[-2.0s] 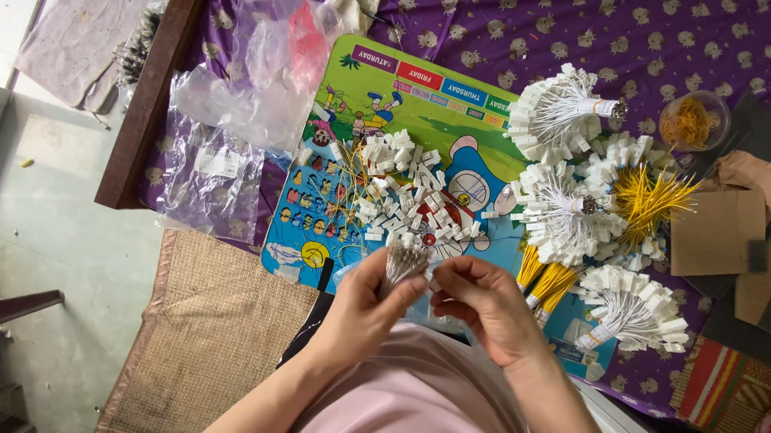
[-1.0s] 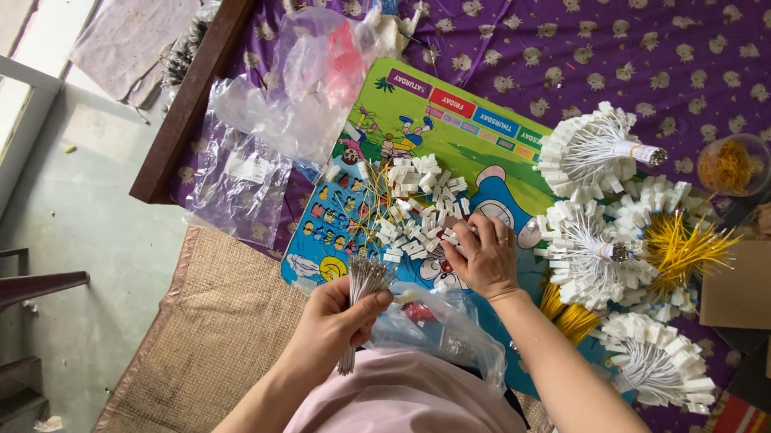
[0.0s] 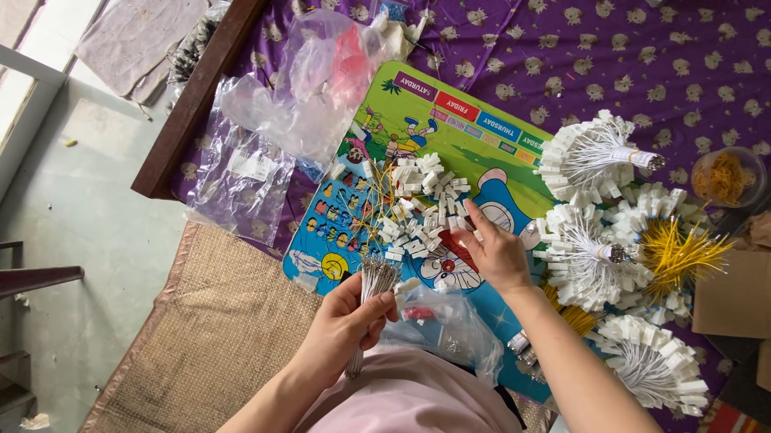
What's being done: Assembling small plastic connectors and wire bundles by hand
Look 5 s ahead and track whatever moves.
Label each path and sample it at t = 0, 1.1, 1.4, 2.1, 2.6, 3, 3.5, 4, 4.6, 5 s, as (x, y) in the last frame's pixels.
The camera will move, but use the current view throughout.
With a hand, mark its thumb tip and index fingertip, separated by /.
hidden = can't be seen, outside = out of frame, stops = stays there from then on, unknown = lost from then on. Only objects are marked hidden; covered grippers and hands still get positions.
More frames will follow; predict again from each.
bundle of white wires with metal tips: (375, 286) (397, 272) (404, 274) (413, 270) (411, 269) (412, 269) (421, 274) (423, 273) (422, 278) (402, 265)
handful of white plastic connectors: hidden hidden (474, 301) (483, 290) (482, 297) (484, 308) (492, 318) (492, 314) (492, 310) (492, 307)
left hand: (391, 295)/(386, 302) (417, 290)/(410, 295) (414, 295)/(400, 306) (421, 290)/(403, 301) (419, 290)/(406, 297) (420, 292)/(408, 298) (427, 297)/(397, 297) (424, 299)/(398, 300) (429, 302)/(408, 307) (429, 285)/(423, 292)
right hand: (455, 239)/(466, 204) (433, 292)/(427, 289) (474, 278)/(439, 258) (464, 276)/(459, 281) (465, 276)/(454, 258) (468, 284)/(458, 264) (465, 286)/(461, 291) (461, 289)/(453, 295) (452, 296)/(446, 305) (482, 279)/(468, 258)

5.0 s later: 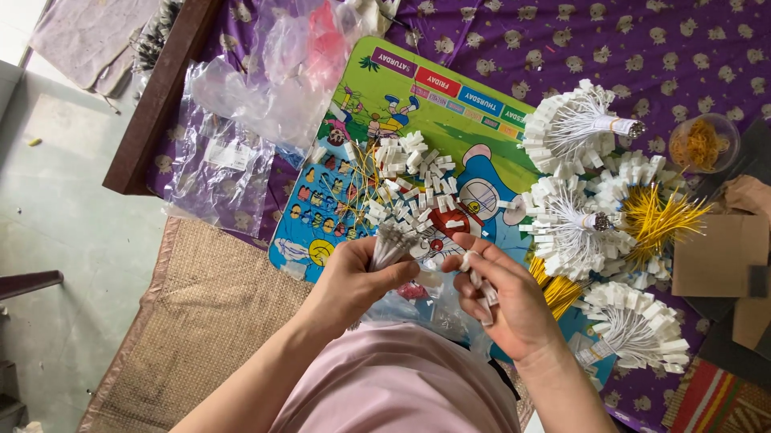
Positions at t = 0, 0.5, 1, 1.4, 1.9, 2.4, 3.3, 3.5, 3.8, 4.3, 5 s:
bundle of white wires with metal tips: (388, 249) (399, 257) (393, 254) (403, 263) (419, 272) (414, 268) (418, 277) (409, 261) (390, 248) (384, 252) (395, 252)
handful of white plastic connectors: (479, 285) (477, 289) (475, 294) (458, 263) hidden hidden hidden hidden (450, 263) (442, 270) (436, 276)
left hand: (416, 268)/(410, 274) (412, 281)/(408, 290) (417, 272)/(412, 275) (421, 278)/(407, 287) (434, 281)/(409, 288) (428, 277)/(398, 291) (412, 283)/(399, 293) (435, 281)/(413, 288) (423, 257)/(414, 274) (409, 275)/(401, 286) (408, 280)/(409, 282)
right hand: (468, 258)/(453, 238) (455, 265)/(445, 269) (457, 264)/(431, 259) (459, 260)/(446, 252) (447, 249)/(451, 265) (448, 250)/(454, 274) (435, 246)/(447, 278) (446, 249)/(443, 274) (468, 254)/(456, 247) (445, 266)/(434, 247) (433, 275)/(425, 261)

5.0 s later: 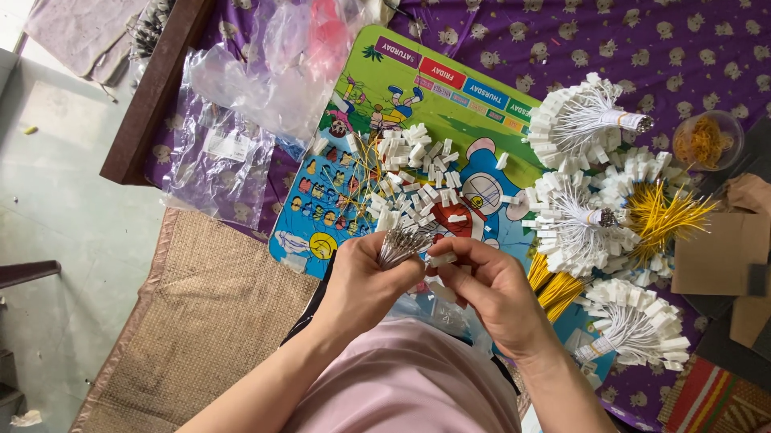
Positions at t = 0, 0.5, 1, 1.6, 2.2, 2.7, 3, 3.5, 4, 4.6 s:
bundle of white wires with metal tips: (400, 245) (405, 240) (399, 241) (403, 247) (411, 252) (422, 268) (427, 273) (429, 260) (434, 256) (416, 248)
handful of white plastic connectors: (441, 269) hidden hidden (465, 257) (458, 270) hidden hidden hidden hidden (469, 267)
left hand: (412, 273)/(414, 275) (446, 252)/(425, 271) (440, 261)/(424, 272) (425, 271)/(414, 278) (428, 273)/(407, 282) (423, 286)/(413, 285) (429, 283)/(422, 280) (439, 282)/(412, 287) (435, 282)/(425, 288) (422, 275)/(388, 279)
right hand: (438, 269)/(430, 254) (448, 242)/(438, 237) (441, 262)/(439, 260) (462, 261)/(456, 218) (462, 258)/(447, 258) (461, 257)/(453, 258) (454, 260)/(450, 259) (456, 245)/(452, 257) (451, 255)/(456, 245) (475, 240)/(485, 220)

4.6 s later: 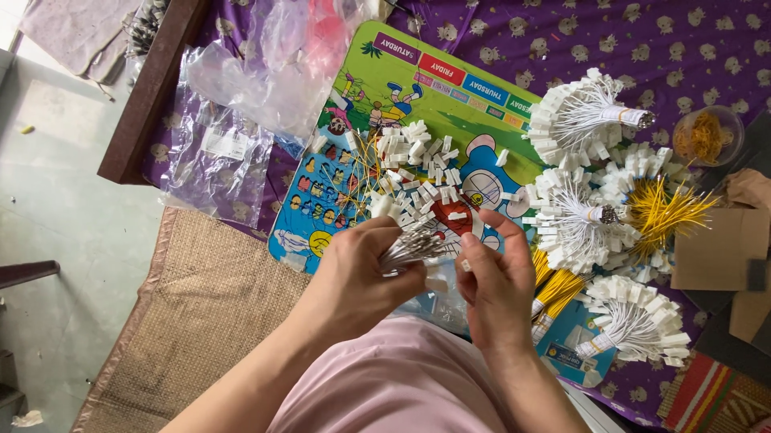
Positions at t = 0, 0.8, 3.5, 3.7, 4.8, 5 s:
bundle of white wires with metal tips: (411, 247) (430, 249) (332, 230) (411, 260) (445, 294) (438, 308)
left hand: (417, 273)/(383, 278) (435, 274)/(428, 291) (357, 234)/(357, 238) (429, 274)/(437, 271) (347, 164)/(343, 181) (358, 157)/(348, 175)
right hand: (470, 238)/(480, 217) (448, 254)/(461, 212) (422, 340)/(432, 364) (461, 261)/(381, 248) (433, 270)/(431, 249) (423, 279)/(420, 263)

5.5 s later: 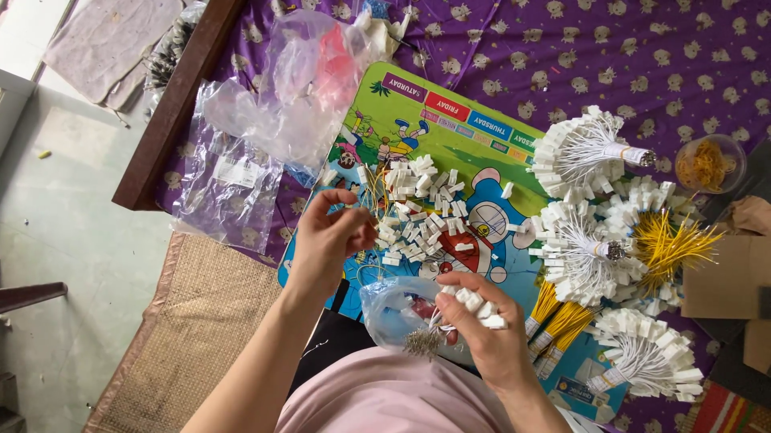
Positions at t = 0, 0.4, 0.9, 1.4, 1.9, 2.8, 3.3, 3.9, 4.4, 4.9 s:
bundle of white wires with metal tips: (437, 326) (447, 339) (452, 338) (480, 350) (483, 353) (484, 375) (474, 371) (472, 370) (478, 366) (472, 357)
single yellow wire: (367, 221) (392, 255) (434, 293) (448, 312) (449, 319) (451, 333) (450, 334) (446, 331) hidden hidden
left hand: (365, 210)/(356, 203) (378, 230)/(368, 221) (427, 298)/(426, 299) (433, 304)/(437, 314) (432, 311)/(434, 329) (443, 327)/(436, 334) (432, 327)/(436, 346) (429, 322)/(432, 338) (435, 313)/(436, 333) (423, 309)/(426, 325)
right hand: (443, 302)/(440, 287) (458, 304)/(457, 292) (469, 299)/(468, 291) (485, 292)/(484, 295) (489, 285)/(487, 297) (519, 310)/(501, 307) (503, 311)/(493, 310) (491, 305)/(483, 309) (486, 303)/(478, 304) (471, 302)/(464, 303)

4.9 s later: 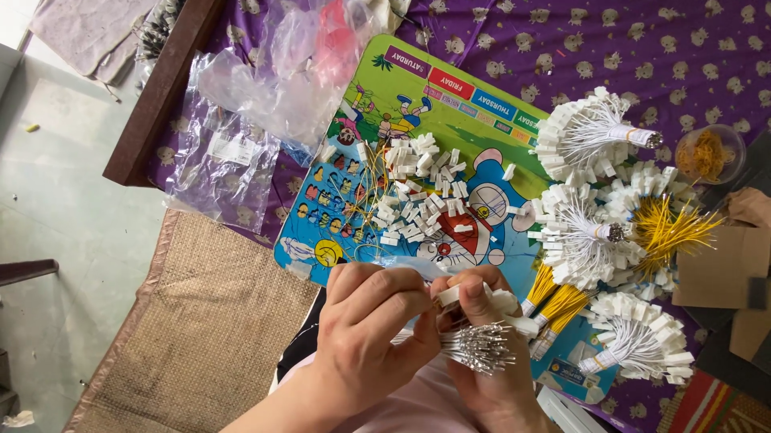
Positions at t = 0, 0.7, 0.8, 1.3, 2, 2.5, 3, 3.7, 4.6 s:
bundle of white wires with metal tips: (471, 343) (474, 340) (471, 343) (473, 340) (420, 350) (421, 328) (438, 314) (433, 308) (430, 310)
single yellow wire: hidden (433, 302) (431, 302) (430, 303) (409, 296) (397, 292) (386, 321) (388, 322) hidden
left hand: (425, 293)/(427, 309) (429, 299)/(431, 307) (425, 295)/(428, 308) (436, 300)/(435, 306) (402, 311)/(389, 301) (334, 208)/(340, 209) (339, 214)/(338, 220) (417, 276)/(421, 259) (412, 280)/(415, 284)
right hand: (471, 288)/(464, 289) (470, 287)/(460, 293) (472, 285)/(461, 293) (475, 283)/(460, 290) (418, 308)/(420, 287) (424, 303)/(433, 290) (443, 284)/(437, 279) (439, 270)/(433, 264) (465, 269)/(462, 261)

